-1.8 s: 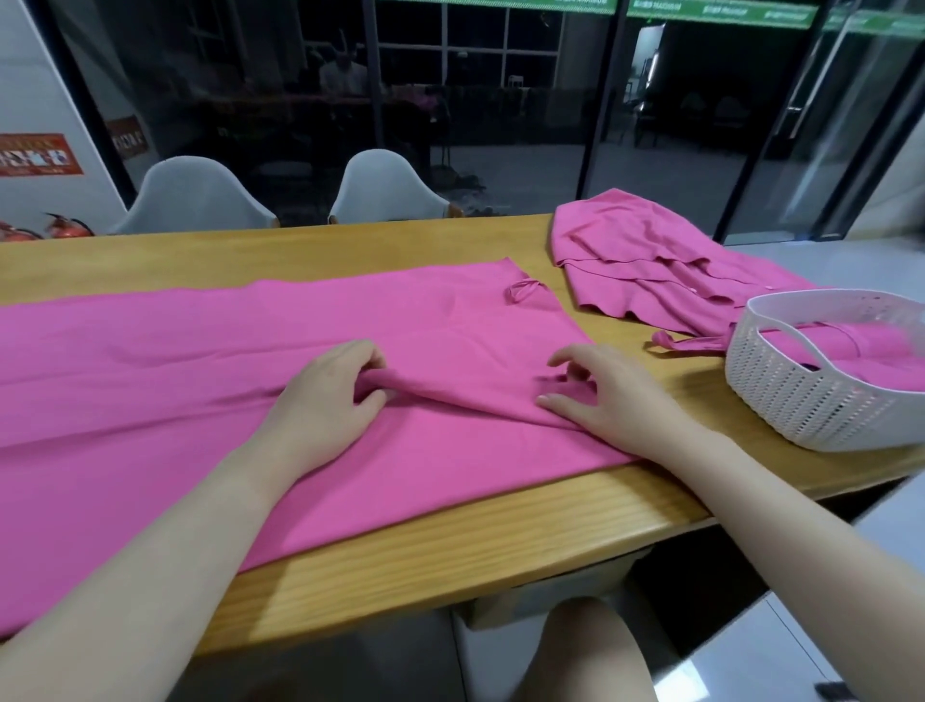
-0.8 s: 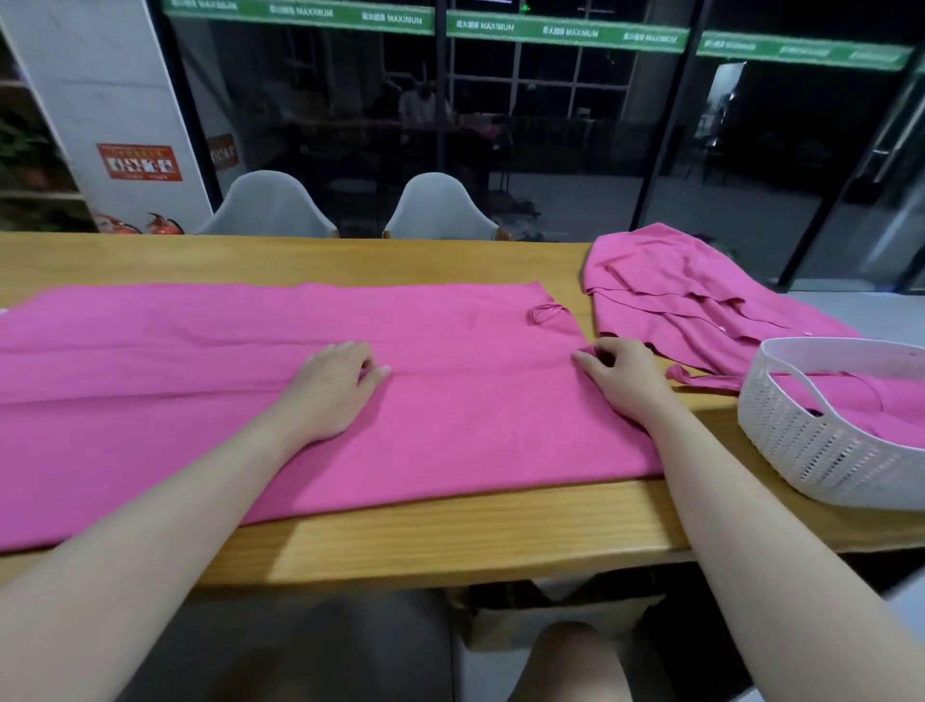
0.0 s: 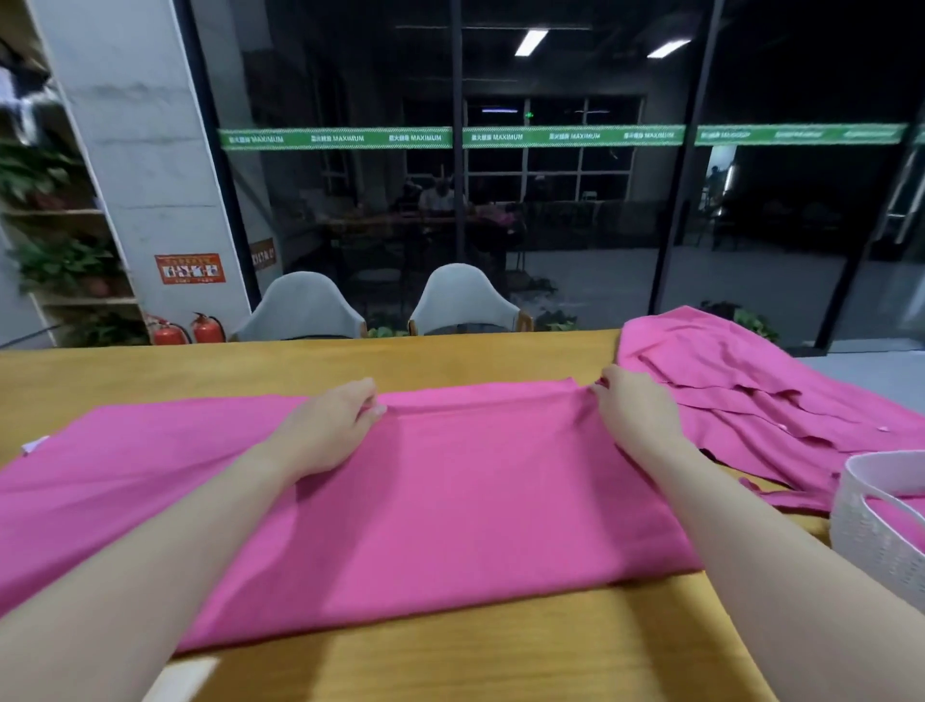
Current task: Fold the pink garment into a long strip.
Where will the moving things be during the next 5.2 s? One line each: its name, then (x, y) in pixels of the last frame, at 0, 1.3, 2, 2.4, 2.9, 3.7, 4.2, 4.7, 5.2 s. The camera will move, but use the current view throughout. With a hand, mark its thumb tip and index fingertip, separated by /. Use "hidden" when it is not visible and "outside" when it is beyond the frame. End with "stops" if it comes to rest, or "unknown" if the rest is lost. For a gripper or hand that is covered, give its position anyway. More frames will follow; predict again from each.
pink garment: (361, 499) (326, 577) (355, 544) (357, 545) (357, 534) (324, 526) (315, 524) (309, 527) (299, 529)
left hand: (381, 405)/(365, 417) (341, 448)/(285, 475) (365, 430)/(317, 442) (367, 422)/(322, 439) (362, 414)/(326, 427) (364, 418)/(333, 430) (365, 424)/(336, 423) (398, 554)/(392, 502) (427, 570)/(398, 500)
right hand: (601, 384)/(609, 397) (608, 415)/(630, 425) (571, 409)/(589, 419) (577, 393)/(592, 404) (577, 404)/(593, 415) (393, 483)/(404, 448) (524, 428)/(547, 419) (442, 547)/(458, 490) (535, 508)/(562, 508)

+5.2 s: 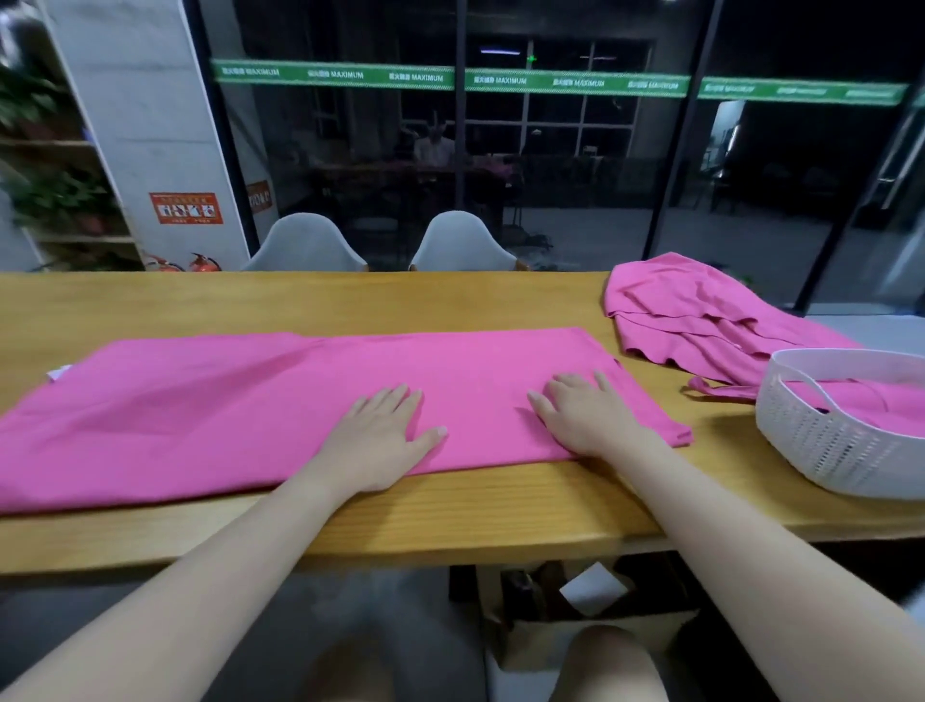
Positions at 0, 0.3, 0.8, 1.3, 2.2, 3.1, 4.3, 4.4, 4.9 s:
pink garment: (340, 405) (336, 418) (358, 442) (291, 445) (272, 425) (277, 438) (310, 431) stops
left hand: (446, 430)/(418, 388) (382, 452)/(368, 408) (300, 490)/(291, 443) (176, 506)/(193, 469) (101, 454)/(61, 460) (18, 382)/(6, 389) (43, 365)/(32, 378) (44, 363)/(34, 375) (123, 349)/(113, 346)
right hand: (530, 395)/(551, 401) (503, 425)/(521, 390) (455, 438)/(493, 417) (305, 445)/(341, 406) (189, 410)/(211, 406) (235, 361)/(246, 365) (276, 338)/(304, 342) (278, 348)/(307, 352) (278, 351)/(310, 355)

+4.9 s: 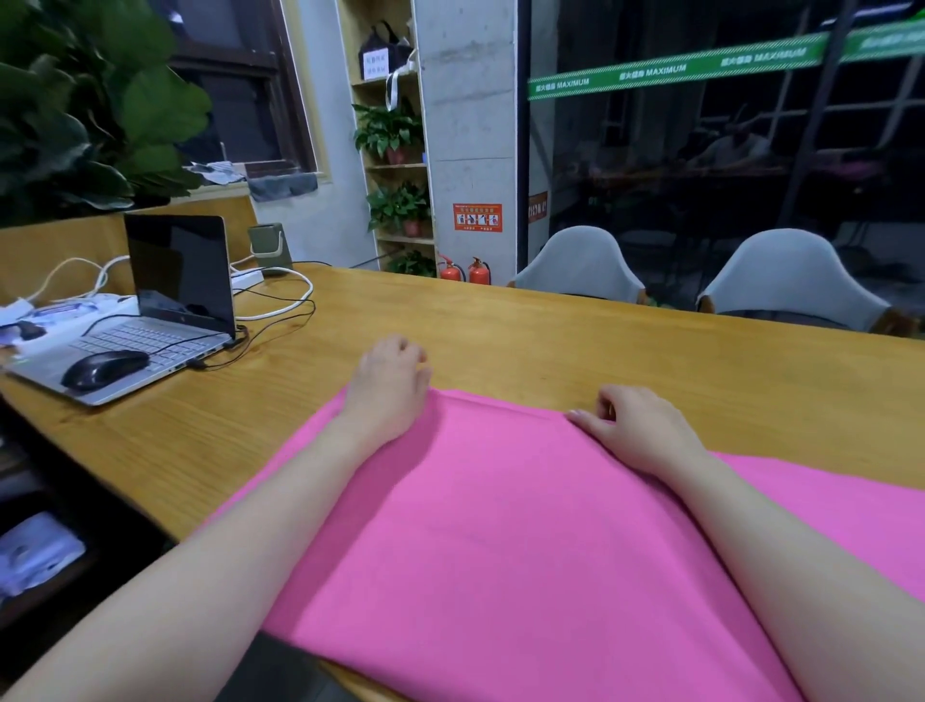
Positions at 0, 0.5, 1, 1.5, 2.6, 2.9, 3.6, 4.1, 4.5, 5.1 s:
pink garment: (614, 557) (617, 562) (637, 584) (672, 588) (649, 641) (619, 646) (553, 594) (598, 506) (627, 491) (621, 483)
left hand: (425, 373)/(417, 365) (448, 427)/(435, 389) (455, 410)/(447, 395) (542, 440)/(502, 400) (291, 623)/(310, 527) (283, 647)/(307, 595) (219, 499)/(222, 495) (318, 344)/(307, 390) (380, 373)/(340, 402) (366, 375)/(348, 403)
right hand: (570, 411)/(606, 425) (594, 409)/(611, 416) (679, 470)/(658, 447) (837, 516)/(847, 467) outside/(581, 631) outside/(493, 700) outside (594, 432)/(619, 467) (593, 438)/(623, 454) (599, 409)/(623, 423)

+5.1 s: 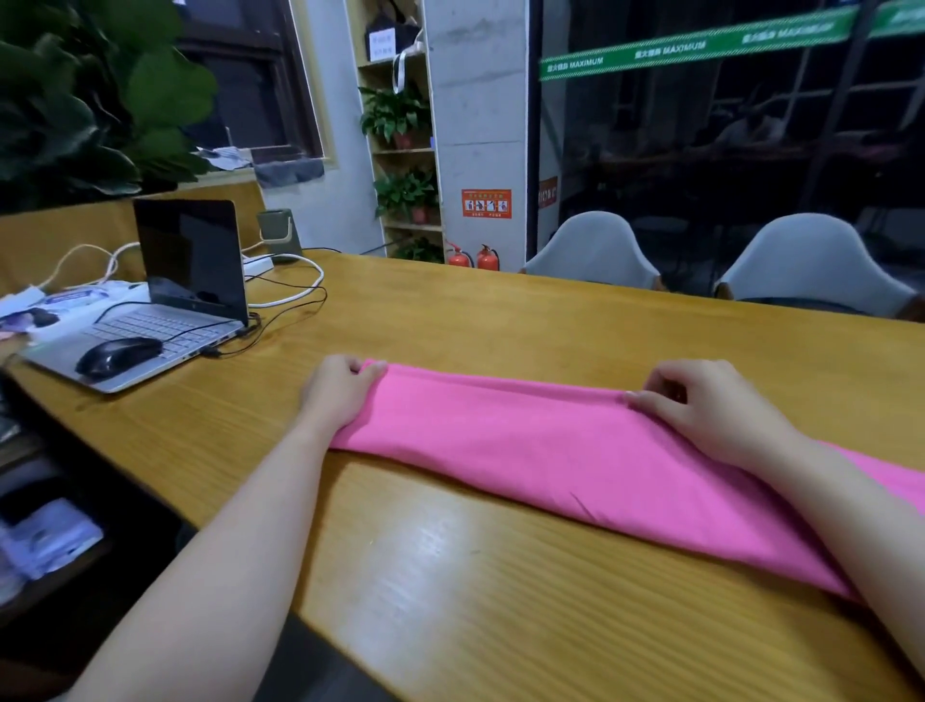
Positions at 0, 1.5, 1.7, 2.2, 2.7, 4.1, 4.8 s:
pink garment: (650, 475) (680, 487) (695, 492) (697, 487) (694, 492) (692, 601) (737, 616)
left hand: (383, 363)/(365, 391) (384, 360)/(367, 357) (535, 399)/(548, 379) (451, 409)/(437, 372) (552, 418)/(526, 394) outside (922, 591)/(880, 597)
right hand: (628, 398)/(653, 414) (630, 411)/(656, 426) (632, 410)/(656, 423) (637, 413)/(657, 425) (631, 415)/(647, 425) outside outside

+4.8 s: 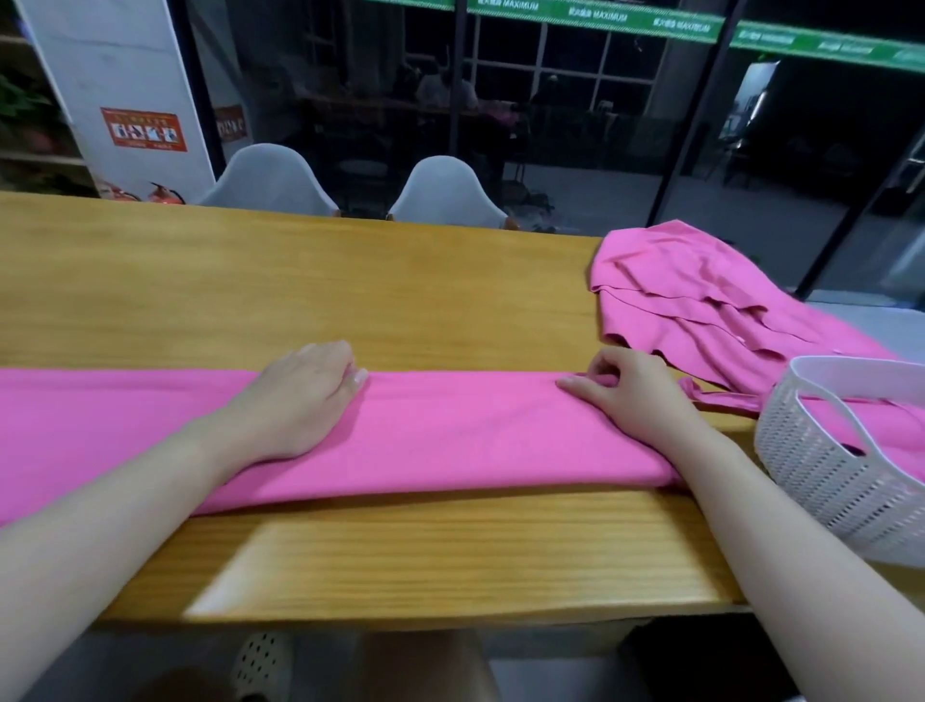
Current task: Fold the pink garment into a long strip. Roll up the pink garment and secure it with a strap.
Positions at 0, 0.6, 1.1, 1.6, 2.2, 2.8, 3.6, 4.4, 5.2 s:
pink garment: (275, 434) (212, 441) (227, 435) (184, 446) (179, 434) (304, 377) (258, 409) (398, 335) (362, 339)
left hand: (360, 371)/(342, 384) (329, 420)/(339, 393) (341, 433)/(336, 379) (289, 438)/(299, 389) (145, 479)/(191, 415) (335, 355)/(333, 318) (126, 515)/(160, 442) (392, 388)/(384, 346) (347, 443)/(343, 431)
right hand: (561, 382)/(595, 390) (429, 385)/(435, 373) (544, 405)/(564, 370) (401, 421)/(453, 412) (346, 330)/(376, 320) (389, 271)/(409, 267) (202, 411)/(275, 368) (384, 328)/(394, 300) (381, 507)/(418, 452)

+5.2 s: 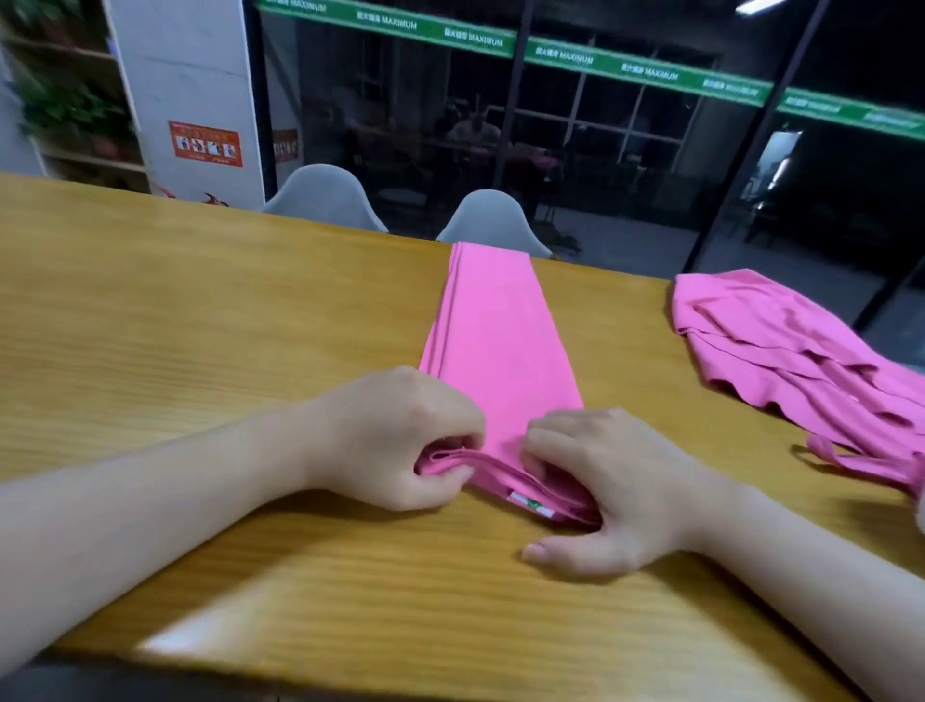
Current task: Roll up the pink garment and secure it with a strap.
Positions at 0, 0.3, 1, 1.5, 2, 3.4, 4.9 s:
pink garment: (496, 355) (499, 358) (502, 362) (510, 351) (518, 345) (507, 338) (500, 332)
left hand: (472, 468)/(464, 454) (478, 417)/(484, 417) (443, 422)/(458, 428) (475, 401)/(476, 408) (476, 390)/(473, 412) (464, 371)/(458, 389) (478, 343)/(431, 370)
right hand: (519, 547)/(553, 486) (554, 458)/(560, 470) (561, 445)/(556, 448) (571, 433)/(559, 418) (568, 405)/(565, 411) (557, 394)/(560, 418) (554, 382)/(554, 399)

